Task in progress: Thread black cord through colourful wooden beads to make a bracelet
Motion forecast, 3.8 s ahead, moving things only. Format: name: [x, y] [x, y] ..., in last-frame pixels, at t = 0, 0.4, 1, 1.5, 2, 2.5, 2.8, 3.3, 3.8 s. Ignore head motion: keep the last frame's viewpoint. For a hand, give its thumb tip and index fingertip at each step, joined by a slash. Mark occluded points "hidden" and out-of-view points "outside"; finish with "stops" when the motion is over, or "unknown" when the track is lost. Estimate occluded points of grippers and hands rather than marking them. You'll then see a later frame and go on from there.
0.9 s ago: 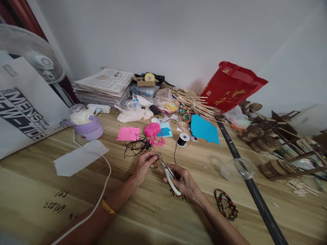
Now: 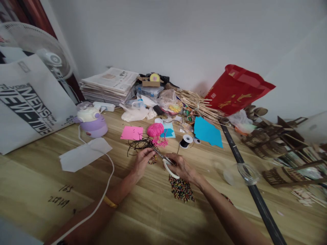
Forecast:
white-handled scissors: [168, 163] [167, 162] [168, 160] [168, 160] [167, 159] [178, 185] [170, 227] stops
colourful beaded bracelet: [152, 159] [151, 159] [151, 161] [151, 161] [151, 160] [151, 155] [162, 160] [188, 198] [199, 203]
length of black cord: [178, 151] [178, 152] [178, 151] [178, 150] [179, 161] stops
left hand: [156, 153]/[156, 152] [156, 152]/[155, 152] [156, 153]/[155, 153] [157, 153]/[155, 154] [156, 152]/[154, 153] [154, 149]/[152, 148] [161, 156]/[160, 153] [184, 196]/[186, 182] [183, 195]/[186, 185]
right hand: [166, 164]/[162, 161] [166, 163]/[162, 161] [165, 162]/[161, 159] [167, 162]/[162, 157] [164, 160]/[160, 160] [179, 189]/[173, 178] [172, 234]/[168, 223] [180, 207]/[180, 194] [200, 204]/[197, 204]

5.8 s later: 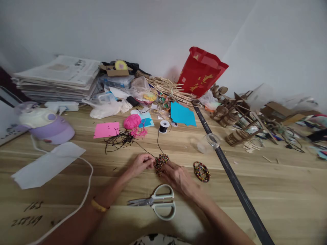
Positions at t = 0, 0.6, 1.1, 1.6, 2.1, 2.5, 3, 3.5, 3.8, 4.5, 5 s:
spool of black cord: [164, 127] [164, 127] [164, 127] [164, 127] [164, 127] [164, 141] [167, 132] [167, 129] stops
length of black cord: [159, 147] [158, 145] [164, 149] [159, 162] [146, 170] [148, 175] [148, 174] [150, 174] [152, 175] [166, 151] [167, 151]
left hand: [157, 161]/[154, 164] [155, 161]/[153, 163] [156, 162]/[153, 164] [156, 155]/[157, 159] [155, 152]/[155, 157] [155, 157]/[155, 162] [155, 161]/[154, 167] [156, 163]/[155, 169] [157, 164]/[159, 170] [152, 159]/[153, 167] [155, 158]/[155, 165]
right hand: [163, 173]/[161, 174] [153, 155]/[153, 156] [167, 153]/[167, 156] [162, 181]/[160, 184] [140, 220]/[133, 207] [160, 138]/[166, 133] [165, 133]/[166, 122] [170, 129]/[164, 123] [164, 134]/[161, 129] [180, 144]/[179, 147] [177, 145]/[174, 139]

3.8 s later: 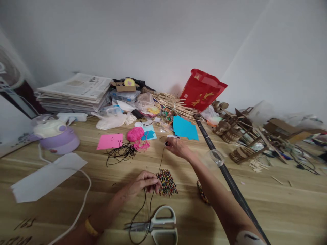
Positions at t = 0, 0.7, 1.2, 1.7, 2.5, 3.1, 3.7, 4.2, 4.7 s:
length of black cord: [153, 193] [169, 166] [170, 167] [185, 167] [187, 172] [187, 172] [186, 173] [186, 176] [185, 176]
left hand: [159, 181]/[161, 188] [155, 175]/[155, 184] [158, 174]/[157, 182] [171, 180]/[166, 187] [171, 190]/[168, 197] [172, 184]/[168, 190] [170, 188]/[170, 194] [163, 187]/[163, 191] [159, 195]/[160, 198]
right hand: [167, 148]/[164, 142] [182, 159]/[182, 163] [179, 160]/[176, 154] [176, 175]/[173, 176] [186, 192]/[184, 189] [174, 190]/[174, 189] [174, 189]/[172, 193] [176, 187]/[173, 189] [171, 194]/[167, 196]

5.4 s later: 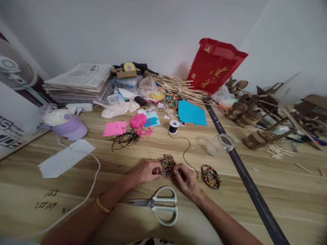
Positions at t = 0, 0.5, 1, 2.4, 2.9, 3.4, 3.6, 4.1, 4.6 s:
left hand: [159, 176]/[160, 175] [158, 174]/[159, 174] [158, 174]/[159, 175] [162, 176]/[160, 177] [160, 179]/[160, 179] [160, 176]/[161, 177] [160, 170]/[158, 170] [155, 160]/[155, 161] [153, 163]/[154, 165]
right hand: [175, 171]/[174, 174] [181, 164]/[181, 167] [175, 166]/[176, 171] [168, 175]/[169, 180] [170, 174]/[171, 177] [169, 175]/[170, 179] [177, 167]/[177, 171] [177, 171]/[174, 172] [198, 164]/[195, 163]

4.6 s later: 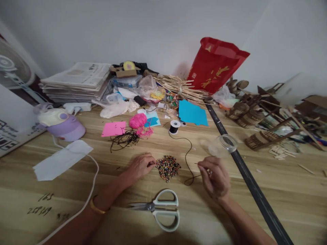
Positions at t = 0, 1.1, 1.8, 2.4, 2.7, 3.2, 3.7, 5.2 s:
left hand: [153, 165]/[155, 166] [165, 181]/[162, 177] [165, 182]/[163, 178] [165, 183]/[164, 179] [165, 182]/[164, 179] [165, 184]/[164, 178] stops
right hand: [201, 167]/[198, 166] [170, 180]/[168, 183] [169, 181]/[167, 184] [168, 181]/[167, 184] [168, 182]/[166, 184] [168, 182]/[166, 184] [168, 182]/[166, 184] [166, 186]/[165, 184]

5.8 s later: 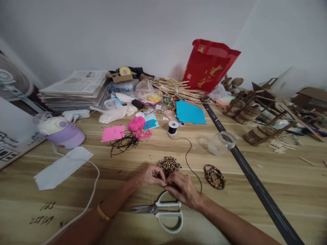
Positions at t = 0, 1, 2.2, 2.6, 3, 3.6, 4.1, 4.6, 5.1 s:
white-handled scissors: [160, 210] [160, 210] [161, 215] [160, 222] stops
left hand: [167, 187]/[164, 184] [166, 183]/[163, 181] [167, 197]/[164, 197] [168, 205]/[165, 208] [166, 204]/[164, 206] [167, 184]/[167, 187] [167, 179]/[168, 182] [168, 177]/[166, 174] [167, 179]/[166, 175]
right hand: [166, 188]/[166, 186] [168, 185]/[166, 185] [171, 174]/[172, 173] [172, 173]/[173, 176] [171, 174]/[172, 176] [174, 171]/[175, 176] [174, 172]/[173, 177] [173, 176]/[171, 180] [172, 177]/[171, 180]

